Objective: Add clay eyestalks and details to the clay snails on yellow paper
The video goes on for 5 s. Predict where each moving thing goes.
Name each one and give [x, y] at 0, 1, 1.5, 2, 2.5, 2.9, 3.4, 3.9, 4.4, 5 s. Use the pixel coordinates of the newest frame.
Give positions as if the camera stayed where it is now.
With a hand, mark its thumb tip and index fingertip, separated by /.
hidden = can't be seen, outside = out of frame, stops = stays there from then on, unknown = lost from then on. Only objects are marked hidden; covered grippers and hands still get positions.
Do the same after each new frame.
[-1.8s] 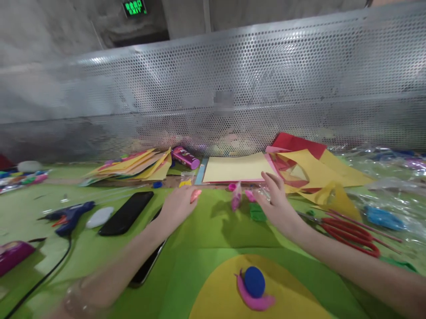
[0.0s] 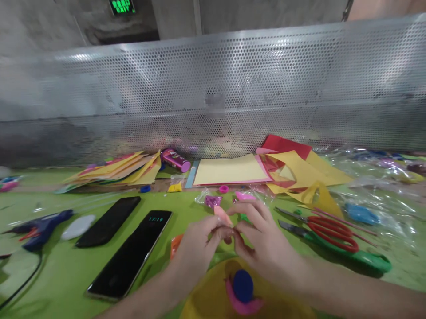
bag of peach clay: [223, 216] [221, 228] [220, 225] [206, 214] [197, 213] stops
small piece of peach clay: hidden hidden hidden [247, 199] [237, 233] [231, 229] stops
left hand: [230, 227]/[231, 240] [231, 232]/[213, 190] [229, 229]/[211, 190] [218, 218]/[211, 192] [239, 229]/[242, 234] [232, 226]/[235, 230] [231, 225]/[232, 229] [232, 227]/[234, 236] [229, 226]/[233, 227] [230, 226]/[233, 230]
right hand: [236, 226]/[234, 238] [236, 218]/[229, 225] [237, 218]/[234, 227] [246, 196]/[243, 198] [234, 237]/[232, 228] [239, 225]/[231, 227] [234, 227]/[231, 229] [234, 231]/[231, 231] [234, 224]/[234, 226] [234, 230]/[226, 229]

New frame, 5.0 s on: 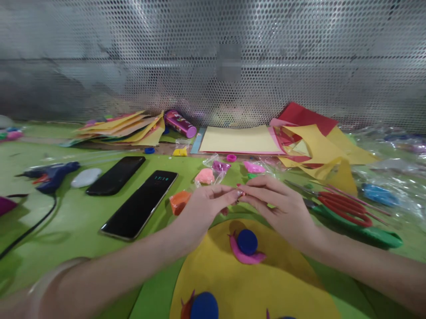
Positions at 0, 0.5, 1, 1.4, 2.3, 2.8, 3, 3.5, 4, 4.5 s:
small piece of peach clay: [240, 191] [239, 190] [242, 193] [239, 192] [237, 188] [236, 187] stops
tiny peach clay ball: hidden hidden hidden hidden [249, 202] [260, 274] [263, 282] [263, 286] [263, 291] [263, 296]
left hand: [242, 191]/[244, 195] [240, 187]/[243, 194] [244, 193]/[247, 199] [241, 190]/[245, 195] [237, 185]/[240, 191] [237, 185]/[240, 191] [235, 183]/[237, 189] [233, 183]/[235, 190] stops
right hand: [246, 195]/[238, 192] [249, 190]/[243, 192] [245, 197]/[244, 192] [252, 194]/[243, 193] [250, 198]/[249, 199] [260, 269]/[260, 274] [264, 283]/[264, 286] [268, 298]/[274, 303] [265, 298]/[261, 314] [285, 282]/[264, 298]

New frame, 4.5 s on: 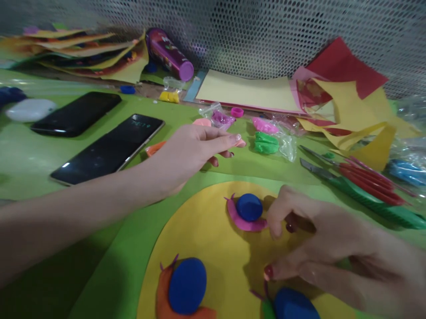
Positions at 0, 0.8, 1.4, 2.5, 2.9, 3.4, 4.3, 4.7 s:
small piece of peach clay: [241, 143] [238, 138] [295, 196] [298, 203] [288, 195] [290, 194] [286, 194] [287, 197]
left hand: [243, 134]/[240, 146] [241, 132]/[243, 143] [290, 184]/[294, 209] [291, 197]/[291, 211] [289, 194]/[287, 210] [293, 197]/[291, 213] [288, 195]/[290, 206] [287, 197]/[291, 208]
right hand: [299, 264]/[270, 281] [301, 275]/[272, 290] [304, 196]/[299, 186] [299, 200]/[303, 203] [301, 199]/[294, 193] [304, 197]/[294, 191] [301, 201]/[294, 198] [297, 203]/[296, 200]

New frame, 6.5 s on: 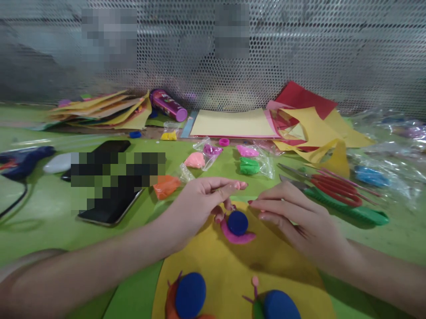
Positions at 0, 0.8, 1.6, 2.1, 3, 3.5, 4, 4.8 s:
small piece of peach clay: [242, 185] [234, 180] [239, 185] [237, 181] stops
tiny peach clay ball: [262, 213] hidden [252, 245] [222, 290] [236, 245] hidden hidden [246, 281]
left hand: [243, 183]/[246, 187] [237, 174]/[242, 192] [242, 182]/[240, 190] [238, 178]/[240, 188] [237, 177]/[237, 187] [237, 181]/[237, 187] [238, 177]/[238, 189] [237, 178]/[237, 190]
right hand: [264, 209]/[252, 207] [263, 215]/[247, 219] [252, 241]/[245, 249] [240, 293]/[225, 302] [253, 238]/[239, 243] [252, 248]/[239, 246] unknown

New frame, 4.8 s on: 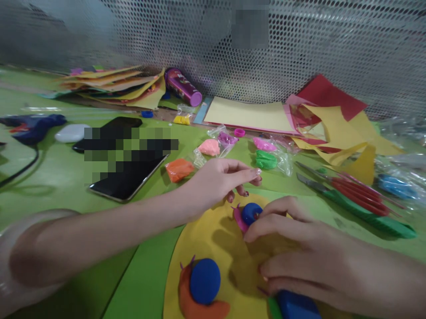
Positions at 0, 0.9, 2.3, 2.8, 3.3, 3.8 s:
small piece of peach clay: [258, 174] [259, 174] [278, 200] hidden hidden hidden
tiny peach clay ball: [264, 277] [258, 288] [258, 284] stops
tiny peach clay ball: hidden hidden hidden [275, 200] [279, 203] [262, 222]
left hand: [262, 170]/[259, 183] [262, 170]/[260, 184] [282, 199]/[275, 209] [281, 187]/[271, 206] [258, 174]/[258, 187] [223, 160]/[227, 143]
right hand: [268, 279]/[271, 292] [265, 291]/[257, 290] [278, 205]/[276, 198] [282, 201]/[277, 200] [284, 202]/[282, 203] [273, 221]/[262, 226]

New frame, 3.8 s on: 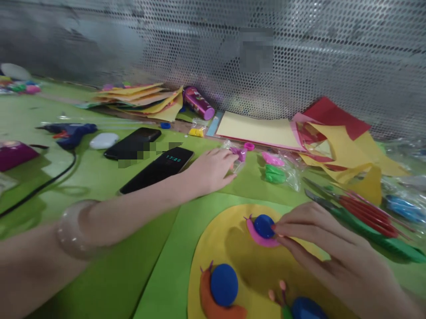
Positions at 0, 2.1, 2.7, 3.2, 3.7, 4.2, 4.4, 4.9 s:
bag of peach clay: hidden hidden [234, 157] [240, 164] [242, 167] [240, 165] [235, 158] [232, 145]
tiny peach clay ball: [276, 234] [212, 258] stops
small pinch of peach clay: hidden hidden hidden hidden hidden [265, 147] [263, 143] [256, 157]
left hand: [235, 173]/[238, 156] [234, 171]/[237, 159] [245, 164]/[247, 144] [256, 177]/[255, 140] [251, 172]/[251, 131] [243, 171]/[247, 133] [251, 162]/[243, 145] [255, 153]/[261, 156]
right hand: [286, 233]/[277, 237] [237, 233]/[206, 255] [262, 156]/[254, 146] [253, 159]/[247, 165] [257, 162]/[248, 165] [265, 148]/[260, 152] [265, 143]/[260, 146] [252, 158]/[254, 155]

